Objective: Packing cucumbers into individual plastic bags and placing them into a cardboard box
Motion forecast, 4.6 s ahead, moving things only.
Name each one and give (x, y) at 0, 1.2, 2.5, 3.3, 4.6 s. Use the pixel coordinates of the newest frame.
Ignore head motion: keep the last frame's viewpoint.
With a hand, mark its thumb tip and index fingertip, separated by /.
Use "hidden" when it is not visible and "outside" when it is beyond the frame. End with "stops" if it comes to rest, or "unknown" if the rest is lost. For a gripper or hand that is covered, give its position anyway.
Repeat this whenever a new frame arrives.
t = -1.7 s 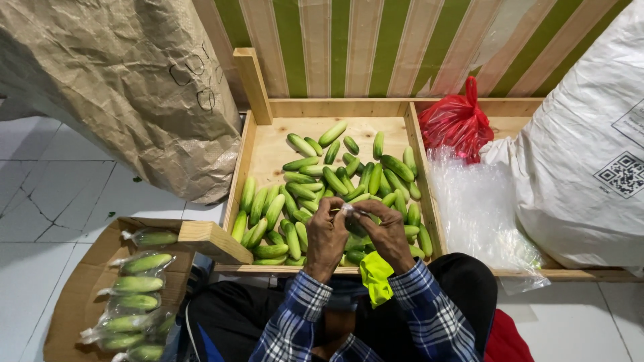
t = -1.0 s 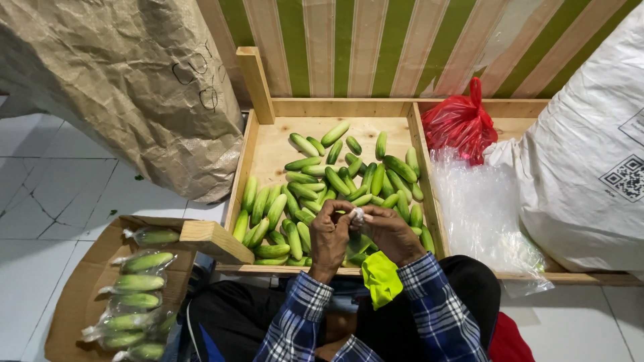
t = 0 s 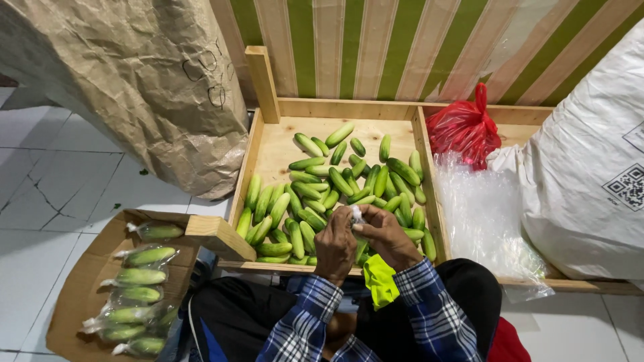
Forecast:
cucumber in knotted plastic bag: (358, 239) (356, 242) (166, 280) (154, 291) (156, 292)
left hand: (352, 213)/(352, 209) (341, 210)/(334, 201) (111, 255)/(124, 254) (129, 274)/(134, 277) (135, 287)/(134, 286)
right hand: (352, 226)/(351, 212) (352, 226)/(361, 211) (195, 288)/(194, 263) (170, 296)/(173, 281) (165, 290)/(172, 288)

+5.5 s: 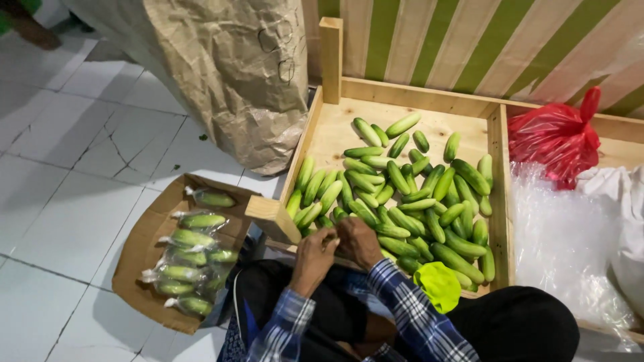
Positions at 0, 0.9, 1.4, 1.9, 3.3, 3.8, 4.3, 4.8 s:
neon yellow cloth: (438, 285) (438, 285) (438, 285) (422, 286) (410, 240) (435, 235) stops
pale green cucumber: (330, 196) (330, 196) (356, 201) (394, 209) (402, 250) (417, 269) stops
left hand: (338, 238)/(337, 231) (332, 208)/(329, 200) (348, 209)/(352, 193) (400, 221)/(385, 192) (399, 238)/(402, 219) (415, 252)/(418, 230) (412, 247)/(416, 227) (412, 245)/(416, 226)
right hand: (336, 241)/(339, 229) (335, 199)/(333, 196) (364, 199)/(359, 188) (430, 297)/(426, 263) (420, 269)/(424, 240) (457, 248)/(457, 228) stops

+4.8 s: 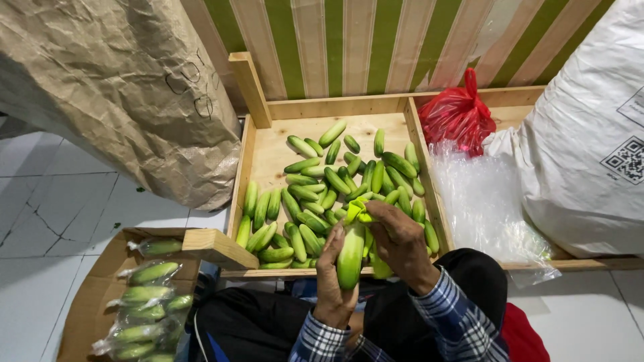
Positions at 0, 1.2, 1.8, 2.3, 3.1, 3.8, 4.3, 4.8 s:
neon yellow cloth: (362, 216) (339, 280) (366, 239) (370, 233) (353, 273) (390, 222) (378, 263) (378, 258)
pale green cucumber: (350, 254) (341, 240) (352, 251) (356, 254) (358, 238) (358, 252) (336, 242) (337, 242)
left hand: (339, 232)/(344, 215) (329, 226)/(340, 212) (342, 232)/(350, 216) (349, 237)/(353, 222) (346, 227)/(355, 215) (350, 232)/(361, 225) (328, 226)/(333, 225) (327, 225)/(336, 224)
right hand: (371, 221)/(367, 206) (355, 291)/(341, 274) (374, 241)/(371, 223) (380, 241)/(376, 223) (371, 287)/(362, 267) (399, 231)/(400, 208) (381, 262)/(396, 240) (384, 268)/(384, 256)

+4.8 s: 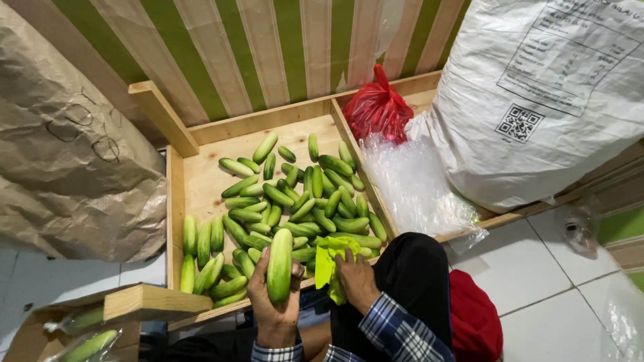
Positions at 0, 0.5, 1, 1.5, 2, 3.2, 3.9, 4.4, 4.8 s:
pale green cucumber: (280, 265) (280, 261) (275, 260) (274, 261) (274, 233) (280, 239) (305, 205) (285, 222) (282, 228)
clear plastic bag: hidden hidden (398, 166) (385, 138) (285, 209) (264, 203) (269, 213) (270, 229) (276, 236)
left hand: (267, 250)/(276, 246) (267, 245)/(278, 242) (262, 245)/(273, 244) (260, 245)/(281, 234) (262, 221)/(272, 218) (272, 230)/(267, 214) (260, 226)/(259, 225) (274, 231)/(268, 230) (299, 235)/(264, 212)
right hand: (341, 272)/(339, 260) (375, 187)/(388, 183) (399, 179)/(396, 177) (405, 152)/(401, 151) (329, 212)/(321, 207) (270, 233)/(269, 230) (301, 217)/(295, 192) (291, 227)/(278, 206) (284, 237)/(298, 217)

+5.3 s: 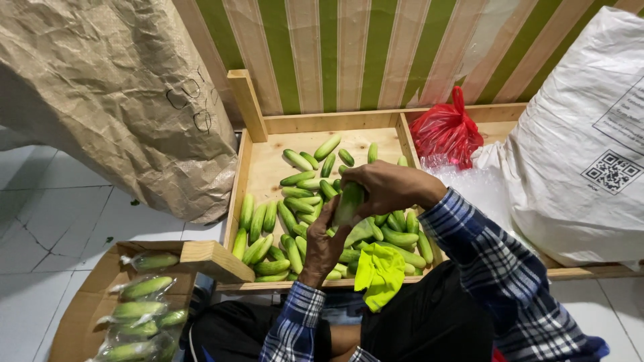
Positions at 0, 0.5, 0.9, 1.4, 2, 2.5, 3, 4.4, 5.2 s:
pale green cucumber: (349, 204) (347, 202) (347, 206) (351, 236) (342, 238) (343, 236) (343, 240) (347, 238) (352, 241)
clear plastic bag: (356, 227) (359, 226) (359, 228) (359, 232) (346, 223) (344, 224) (346, 228) (351, 223) (358, 228)
left hand: (353, 222)/(339, 196) (354, 219)/(344, 192) (355, 221)/(345, 191) (341, 211)/(348, 201) (326, 201)/(332, 203) (336, 205)/(333, 206) (332, 211)/(339, 217) (327, 208)/(341, 207) (335, 208)/(347, 209)
right hand: (356, 218)/(343, 194) (358, 218)/(360, 196) (359, 213)/(362, 200) (357, 197)/(359, 201) (364, 200)/(355, 179) (351, 205)/(347, 193) (354, 208)/(348, 195) (362, 196)/(358, 188) (362, 200)/(358, 196)

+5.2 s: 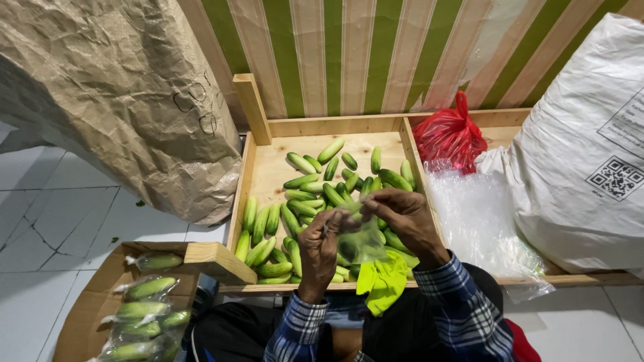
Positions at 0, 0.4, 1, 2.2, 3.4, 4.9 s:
pale green cucumber: (354, 244) (358, 242) (350, 235) (351, 245) (350, 240) (366, 276)
clear plastic bag: (360, 232) (365, 233) (351, 227) (360, 240) (350, 230) (366, 264)
left hand: (339, 212)/(350, 213) (356, 213)/(354, 207) (346, 201)/(347, 208) (354, 208)/(356, 215) (346, 205)/(354, 210) (363, 235)/(363, 229)
right hand: (365, 204)/(361, 200) (362, 205)/(359, 202) (360, 222)/(352, 209) (347, 221)/(351, 206) (358, 218)/(355, 206) (372, 236)/(370, 235)

